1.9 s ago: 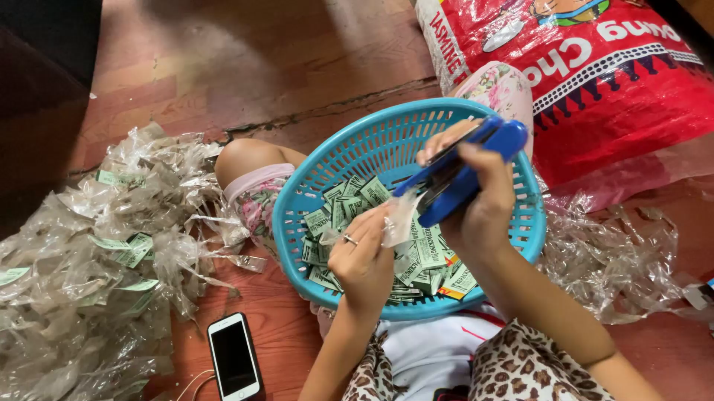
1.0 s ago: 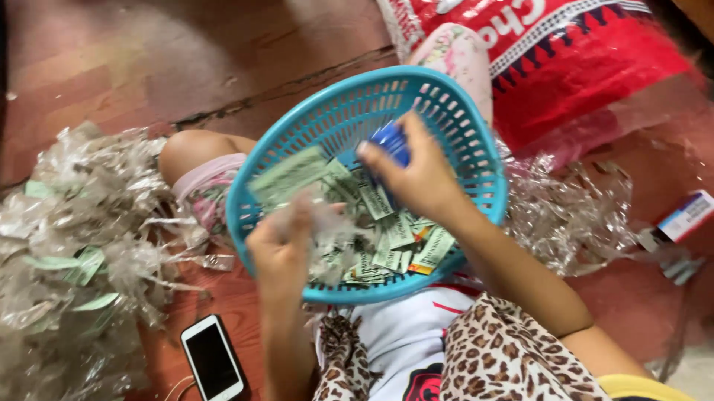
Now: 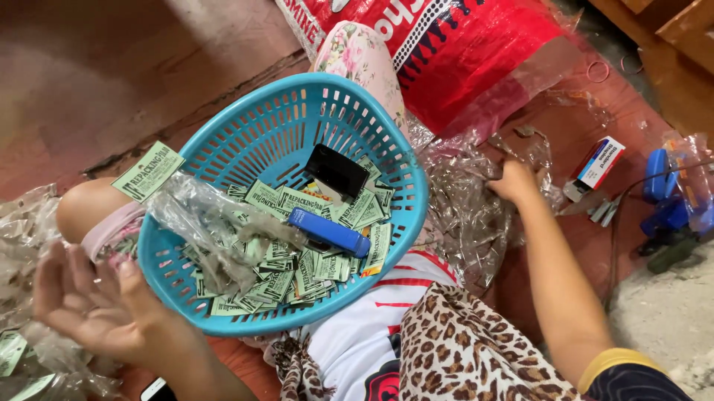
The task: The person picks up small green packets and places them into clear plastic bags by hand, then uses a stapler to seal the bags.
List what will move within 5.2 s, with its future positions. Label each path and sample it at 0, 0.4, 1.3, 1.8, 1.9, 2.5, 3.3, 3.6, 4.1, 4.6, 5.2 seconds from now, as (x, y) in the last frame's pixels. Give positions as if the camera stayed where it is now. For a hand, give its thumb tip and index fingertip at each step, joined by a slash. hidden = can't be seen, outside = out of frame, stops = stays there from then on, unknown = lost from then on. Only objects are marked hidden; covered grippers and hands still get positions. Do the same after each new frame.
bunch of small clear plastic packets: (508, 162) (521, 111) (285, 183) (319, 174) (333, 177) (287, 172) (311, 198) (311, 192) (279, 213) (269, 232) (283, 208)
left hand: (122, 264)/(47, 266) (158, 246)/(133, 233) (255, 143)/(290, 172) (363, 228)/(343, 178) (378, 237)/(356, 186) (337, 209)/(331, 184) (294, 181)/(327, 171) (287, 189)/(315, 158) (261, 193)/(313, 191) (249, 225)/(293, 230) (253, 197)/(279, 170)
right hand: (484, 184)/(502, 179) (523, 138)/(533, 121) (386, 211)/(390, 223) (418, 173)/(411, 172) (388, 179)/(378, 179) (495, 103)/(487, 120) (344, 222)/(334, 197) (326, 204)/(322, 192) (361, 281)/(378, 272) (315, 153)/(309, 149) (297, 227)/(307, 233)

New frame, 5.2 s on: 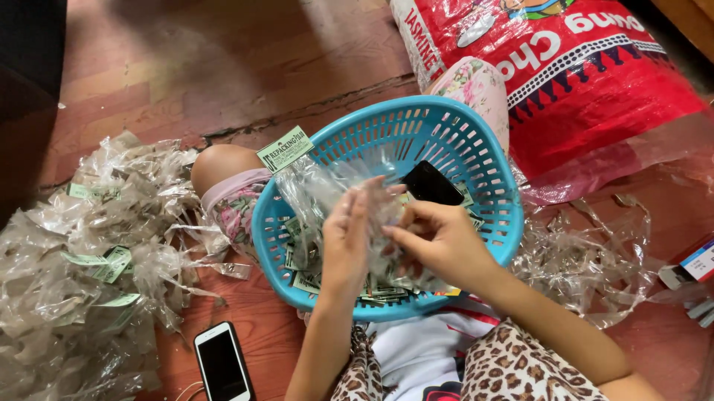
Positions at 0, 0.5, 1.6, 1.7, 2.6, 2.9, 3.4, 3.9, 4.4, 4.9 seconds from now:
bundle of clear packets with green header label: (307, 192) (307, 192) (307, 192) (307, 192) (307, 192) (307, 192) (307, 192) (315, 204) (314, 245) (315, 224)
bunch of small clear plastic packets: (382, 212) (391, 222) (406, 235) (407, 235) (405, 256) (399, 253) (364, 234) (225, 254) (313, 224) (316, 251)
left hand: (364, 195)/(386, 178) (414, 219)/(429, 224) (401, 204)/(419, 207) (410, 213)/(427, 216) (406, 239)/(437, 265) (407, 230)/(428, 258) (355, 216)/(348, 200) (177, 233)/(195, 226) (290, 172)/(303, 168) (299, 202)/(298, 210)
right hand: (387, 232)/(395, 239) (400, 205)/(407, 171) (413, 224)/(426, 210) (413, 214)/(420, 199) (401, 233)/(408, 229) (394, 225)/(397, 222) (349, 196)/(355, 188) (301, 159)/(301, 150) (328, 195)/(344, 178) (327, 173)/(354, 121)

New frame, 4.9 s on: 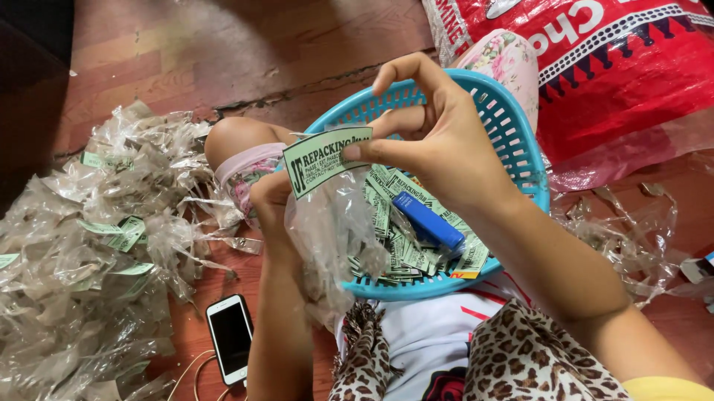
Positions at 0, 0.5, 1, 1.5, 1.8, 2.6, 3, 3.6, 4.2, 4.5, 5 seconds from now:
blue stapler: (427, 222) (427, 222) (450, 144) (479, 120) (470, 142) (483, 176) (465, 159) (414, 208) (418, 207) (419, 208) (422, 194)
bundle of clear packets with green header label: (331, 206) (342, 208) (349, 225) (405, 241) (399, 229) (420, 239) (404, 225) hidden hidden hidden hidden
bunch of small clear plastic packets: (331, 234) (353, 223) (360, 240) (405, 252) (399, 245) (424, 256) (410, 244) hidden hidden hidden hidden
left hand: (314, 182)/(313, 190) (335, 183)/(338, 182) (348, 208)/(340, 210) (413, 235)/(411, 236) (404, 221)/(400, 231) (427, 214)/(423, 225) (396, 214)/(400, 191) (6, 317)/(18, 313) (241, 330)/(217, 347) (231, 324)/(218, 346) (189, 285)/(205, 304)
right hand: (347, 153)/(379, 96) (372, 189)/(379, 145) (439, 162)/(467, 142) (445, 127)/(465, 101) (439, 164)/(463, 148) (515, 146)/(460, 167) (452, 139)/(455, 137) (398, 220)/(407, 196) (408, 212)/(412, 197) (407, 212)/(412, 194) (405, 213)/(408, 193)

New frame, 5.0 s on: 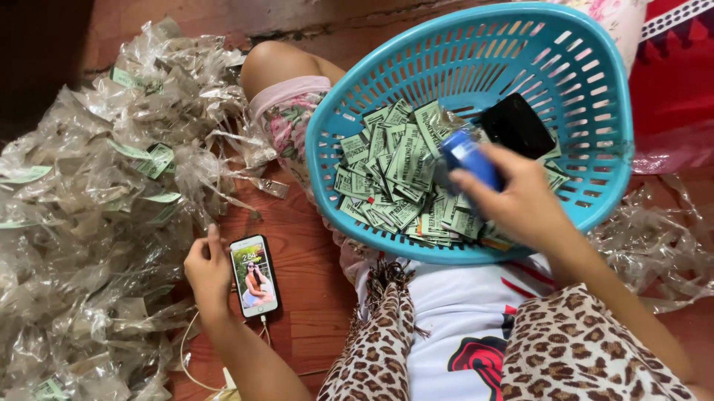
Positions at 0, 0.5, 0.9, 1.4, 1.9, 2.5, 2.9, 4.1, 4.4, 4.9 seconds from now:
blue stapler: (469, 163) (464, 203) (456, 204) stops
few narrow clear plastic packets: hidden hidden hidden hidden (455, 121) (520, 96) (508, 80) (515, 169) (497, 146) (466, 144)
left hand: (214, 226)/(228, 247) (467, 158)/(482, 157) (485, 182)/(488, 163) (470, 183)/(480, 154) (475, 187)/(492, 173) (501, 123)/(498, 140) (550, 129)/(524, 109) (546, 177)/(519, 206) (522, 154)/(518, 182) (514, 107)/(518, 109)
right hand: (454, 181)/(458, 160) (461, 215)/(461, 191) (665, 235)/(696, 258) (575, 239)/(590, 233) (683, 207)/(678, 203) outside (671, 206)/(645, 201) (609, 133)/(617, 124) outside (471, 203)/(481, 168)

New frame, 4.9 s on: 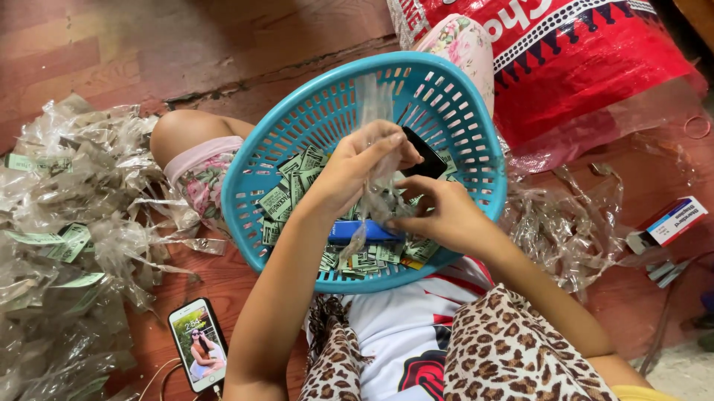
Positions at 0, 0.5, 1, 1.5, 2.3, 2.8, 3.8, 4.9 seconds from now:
few narrow clear plastic packets: (376, 173) (394, 167) (391, 178) (407, 173) (412, 178) (432, 188) (408, 175) (333, 159)
left hand: (403, 136)/(409, 137) (417, 155)/(427, 155) (410, 174)/(417, 166) (428, 154)/(433, 165) (408, 142)/(420, 149) (428, 173)/(456, 158) (404, 146)/(430, 151) (291, 116)/(301, 111)
right hand: (394, 224)/(397, 190) (397, 204)/(401, 205) (414, 183)/(412, 186) (428, 139)/(442, 119) (458, 153)/(481, 139) (447, 161)/(467, 148) (533, 102)/(549, 91) (561, 165)/(583, 164)

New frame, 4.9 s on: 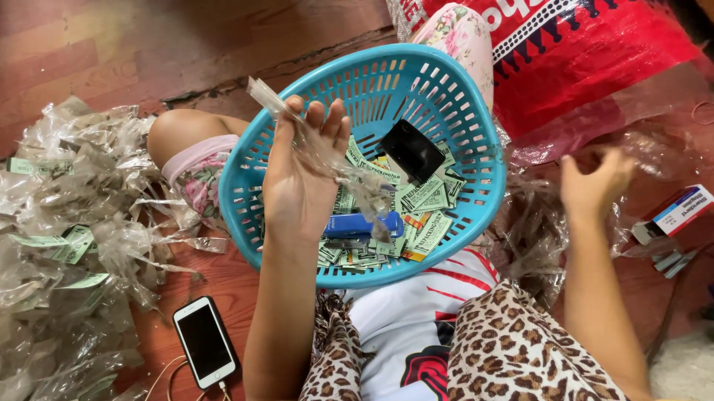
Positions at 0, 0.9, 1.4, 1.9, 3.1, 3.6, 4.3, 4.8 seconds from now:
few narrow clear plastic packets: (329, 159) (345, 154) (413, 186) (412, 173) (422, 191) (269, 188) (279, 193) (320, 182)
single narrow clear plastic packet: (625, 156) (575, 176) (433, 147) (439, 165) (425, 190) (272, 191) (282, 196) (322, 184)
green printed paper label: hidden hidden (353, 157) (353, 157) (353, 157) (372, 162) (364, 134) (403, 134)
left hand: (285, 116)/(295, 111) (324, 123)/(344, 117) (400, 146)/(425, 153) (399, 154)/(427, 152) (423, 169)/(436, 157) (239, 168)/(253, 157) (246, 166)/(257, 153) (310, 161)/(321, 154)
right hand: (566, 157)/(589, 155) (595, 154)/(602, 148) (424, 162)/(440, 127) (439, 160)/(458, 143) (429, 141)/(457, 98) (395, 161)/(393, 147) (378, 139)/(386, 137) (386, 152)/(408, 138)

